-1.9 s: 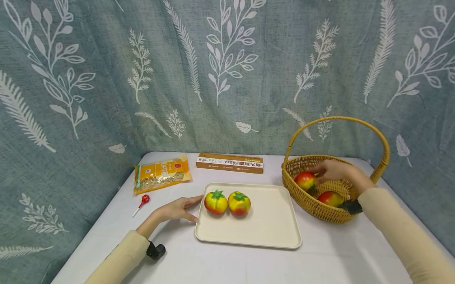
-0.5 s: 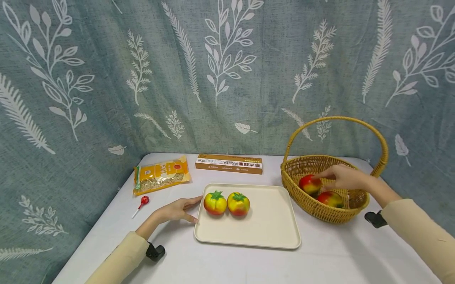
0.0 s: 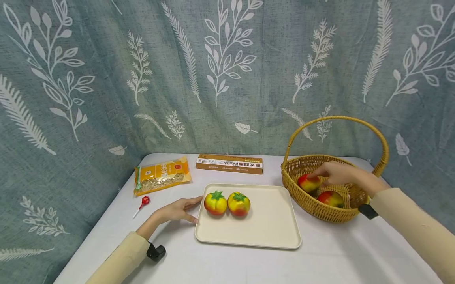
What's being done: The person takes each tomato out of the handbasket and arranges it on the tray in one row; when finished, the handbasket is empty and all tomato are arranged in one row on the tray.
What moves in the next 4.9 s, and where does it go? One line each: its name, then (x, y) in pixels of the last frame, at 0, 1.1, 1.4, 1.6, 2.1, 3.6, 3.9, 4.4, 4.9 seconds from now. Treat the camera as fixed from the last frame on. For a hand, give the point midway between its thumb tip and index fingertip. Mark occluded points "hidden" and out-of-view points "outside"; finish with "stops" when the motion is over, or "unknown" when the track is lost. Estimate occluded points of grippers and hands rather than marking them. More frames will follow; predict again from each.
red and yellow tomato: (308, 183) (307, 176) (307, 176) (308, 176) (310, 171) (300, 171) (290, 179) (277, 197) (270, 207)
right hand: (315, 181) (312, 173) (312, 173) (312, 173) (316, 168) (311, 169) (303, 177) (289, 194) (279, 203)

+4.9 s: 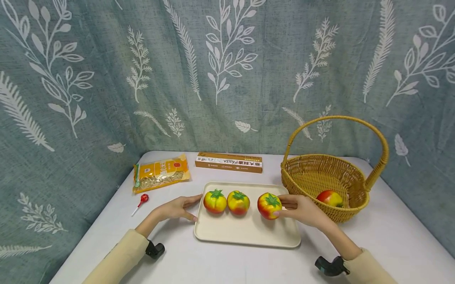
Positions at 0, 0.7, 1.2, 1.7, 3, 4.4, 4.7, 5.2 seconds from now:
red and yellow tomato: (269, 206) (261, 204) stops
red and yellow tomato: (329, 199) (329, 199) (329, 199) (329, 199) (329, 199) (318, 193) stops
right hand: (279, 203) (270, 202) (272, 202) (284, 198) (326, 189) (325, 184) stops

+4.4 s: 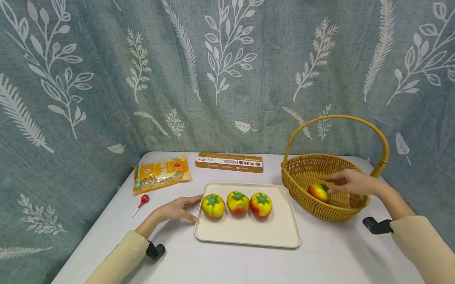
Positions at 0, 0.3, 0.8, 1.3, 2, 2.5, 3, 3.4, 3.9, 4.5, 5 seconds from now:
red and yellow tomato: (318, 192) (312, 190) (315, 191) (316, 191) (314, 190) (311, 189) (312, 181) (315, 175) (308, 179) (291, 197) (286, 204)
right hand: (325, 184) (323, 182) (323, 186) (320, 185) (314, 184) (311, 183) (316, 174) (322, 169) (317, 175) (299, 192) (292, 198)

